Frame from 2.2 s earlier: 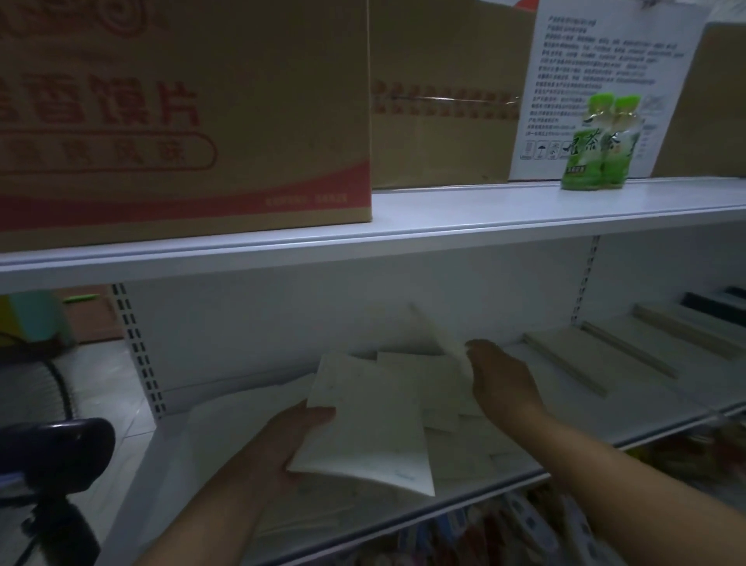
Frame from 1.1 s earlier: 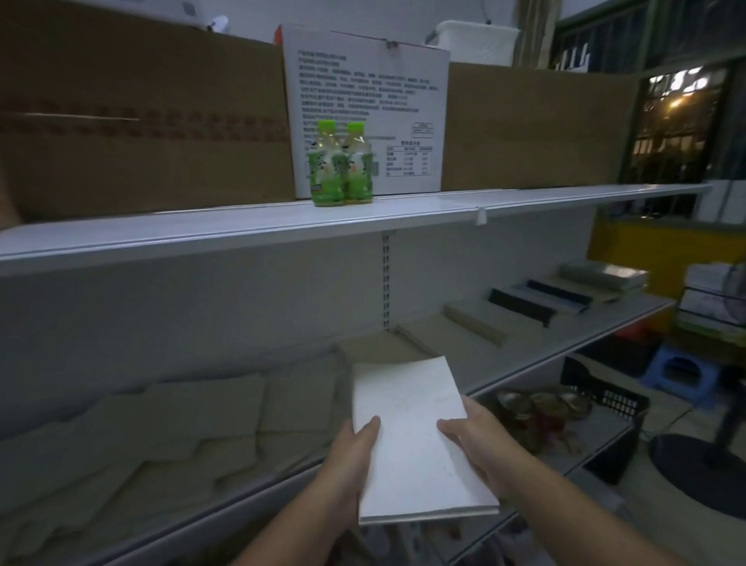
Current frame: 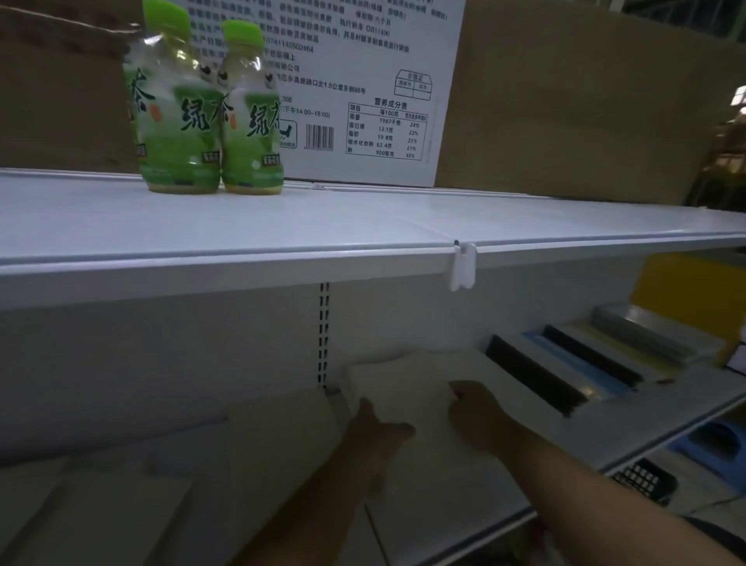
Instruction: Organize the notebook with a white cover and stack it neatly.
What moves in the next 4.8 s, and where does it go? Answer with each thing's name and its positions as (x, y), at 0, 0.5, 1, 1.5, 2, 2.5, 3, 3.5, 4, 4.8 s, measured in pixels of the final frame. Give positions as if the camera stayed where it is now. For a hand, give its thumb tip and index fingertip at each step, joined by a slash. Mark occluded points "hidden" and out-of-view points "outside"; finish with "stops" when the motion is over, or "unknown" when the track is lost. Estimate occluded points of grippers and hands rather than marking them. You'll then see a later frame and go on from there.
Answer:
left hand: (425, 428)/(368, 398) (408, 488)/(369, 391) (417, 497)/(379, 397) outside unknown
right hand: (461, 409)/(449, 407) (435, 409)/(432, 388) (431, 423)/(419, 424) (241, 482)/(231, 422) outside outside outside outside outside outside

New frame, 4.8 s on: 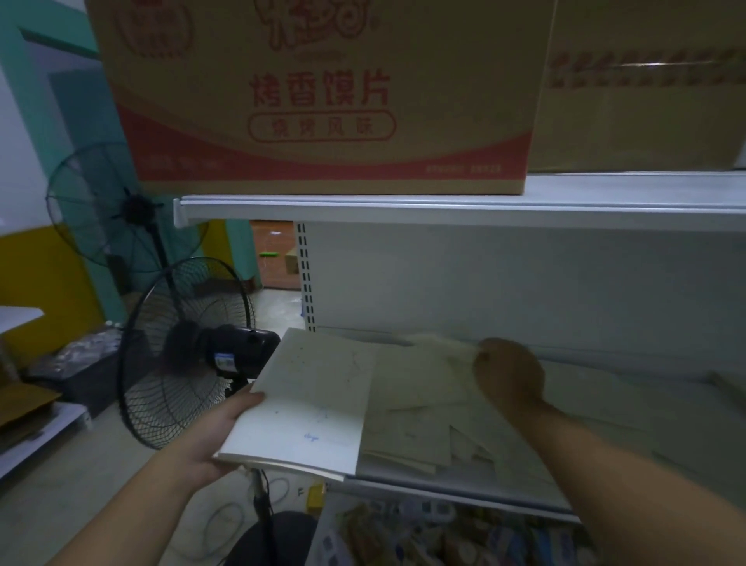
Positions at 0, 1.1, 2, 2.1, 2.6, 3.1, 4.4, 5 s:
stack of white notebooks: (309, 403) outside outside outside outside outside hidden hidden
stack of white notebooks: hidden hidden hidden hidden hidden (386, 375) (386, 375) (341, 349)
left hand: (266, 397)/(280, 393) outside outside outside outside outside (363, 452)/(348, 414) (267, 346)/(295, 374)
right hand: (491, 349)/(481, 343) outside outside outside outside outside (415, 421)/(396, 381) (406, 327)/(388, 334)

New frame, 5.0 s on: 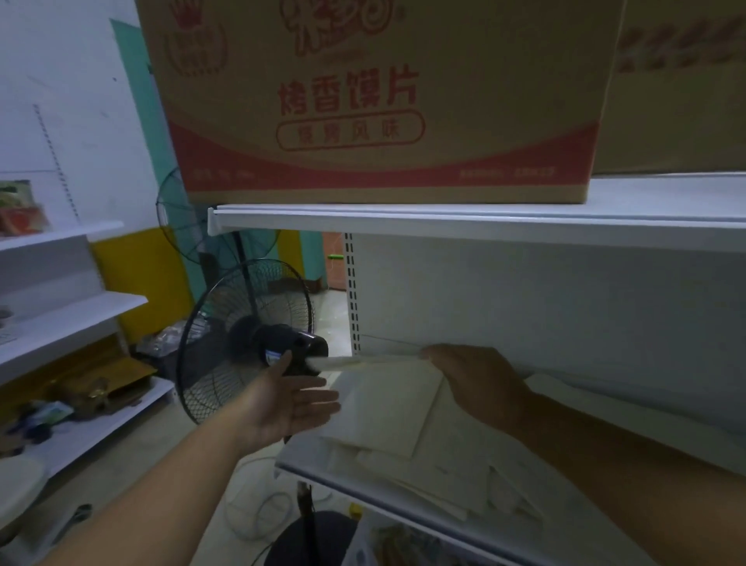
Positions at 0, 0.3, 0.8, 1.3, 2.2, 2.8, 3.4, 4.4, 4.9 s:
stack of white notebooks: (373, 364) (349, 399) (313, 379) (316, 372) (421, 409) outside outside hidden outside
left hand: (300, 353)/(326, 384) (312, 436)/(345, 397) (289, 388)/(305, 363) (310, 367)/(316, 352) (401, 381)/(410, 357) outside outside unknown
right hand: (442, 348)/(425, 353) (398, 361)/(389, 350) (388, 413)/(435, 398) (408, 377)/(421, 361) (646, 472)/(666, 452) outside outside unknown

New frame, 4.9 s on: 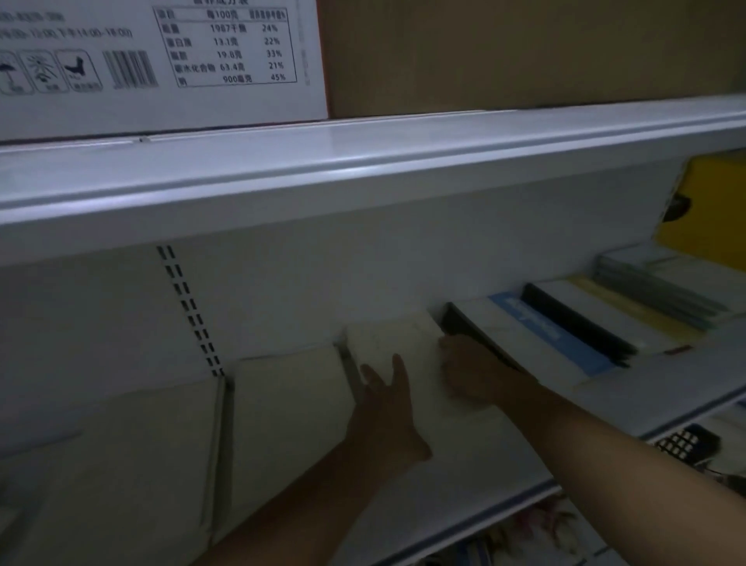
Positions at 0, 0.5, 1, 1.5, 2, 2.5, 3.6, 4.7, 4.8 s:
left hand: (435, 449)/(391, 347) (421, 417)/(384, 348) outside outside outside outside unknown
right hand: (451, 363)/(445, 343) (433, 358)/(437, 326) outside outside outside outside outside outside outside

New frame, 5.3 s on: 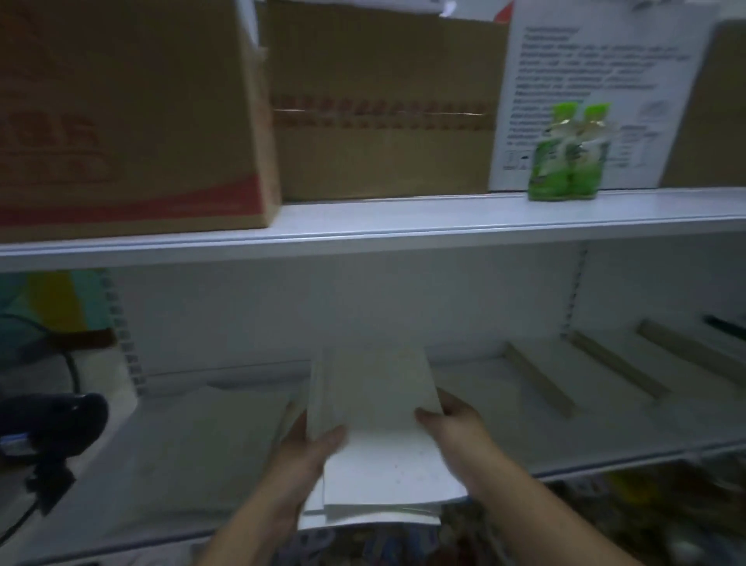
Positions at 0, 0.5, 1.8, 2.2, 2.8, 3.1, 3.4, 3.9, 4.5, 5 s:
stack of white notebooks: (379, 434) (662, 492) (649, 359) (649, 364) (649, 371) (645, 360) stops
stack of white notebooks: hidden hidden hidden hidden hidden hidden (371, 421) (371, 421) (333, 445) (144, 476)
left hand: (349, 432)/(345, 410) (633, 463)/(642, 476) (713, 388)/(630, 332) (681, 402)/(635, 332) (695, 380)/(651, 339) (521, 372)/(484, 352) (419, 436)/(378, 412) (377, 464)/(358, 440) (311, 433)/(280, 403) (106, 501)/(103, 462)
right hand: (416, 416)/(409, 393) (698, 479)/(674, 446) (692, 349)/(679, 350) unknown

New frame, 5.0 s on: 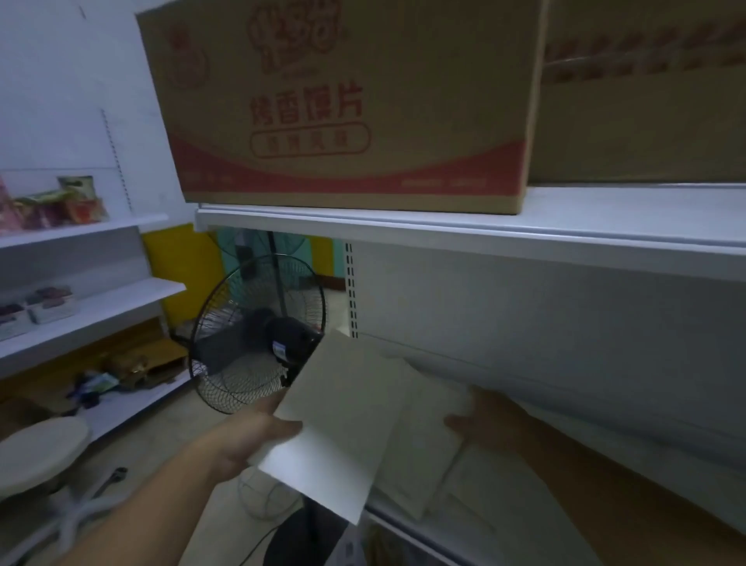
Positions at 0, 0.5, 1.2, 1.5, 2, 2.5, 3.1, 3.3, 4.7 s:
stack of white notebooks: (338, 422) (318, 373) (495, 451) (533, 464) (536, 452) (624, 504) outside outside outside
white notebook: (422, 441) (411, 410) hidden hidden hidden hidden hidden hidden hidden
white notebook: hidden hidden (743, 530) (743, 530) outside outside hidden hidden hidden
left hand: (309, 436)/(313, 401) (291, 384)/(294, 352) (456, 430)/(465, 391) (494, 439)/(510, 407) (508, 430)/(520, 408) (604, 528)/(612, 474) outside outside outside
right hand: (441, 412)/(466, 385) (453, 360)/(457, 349) (676, 522)/(722, 497) outside outside outside unknown

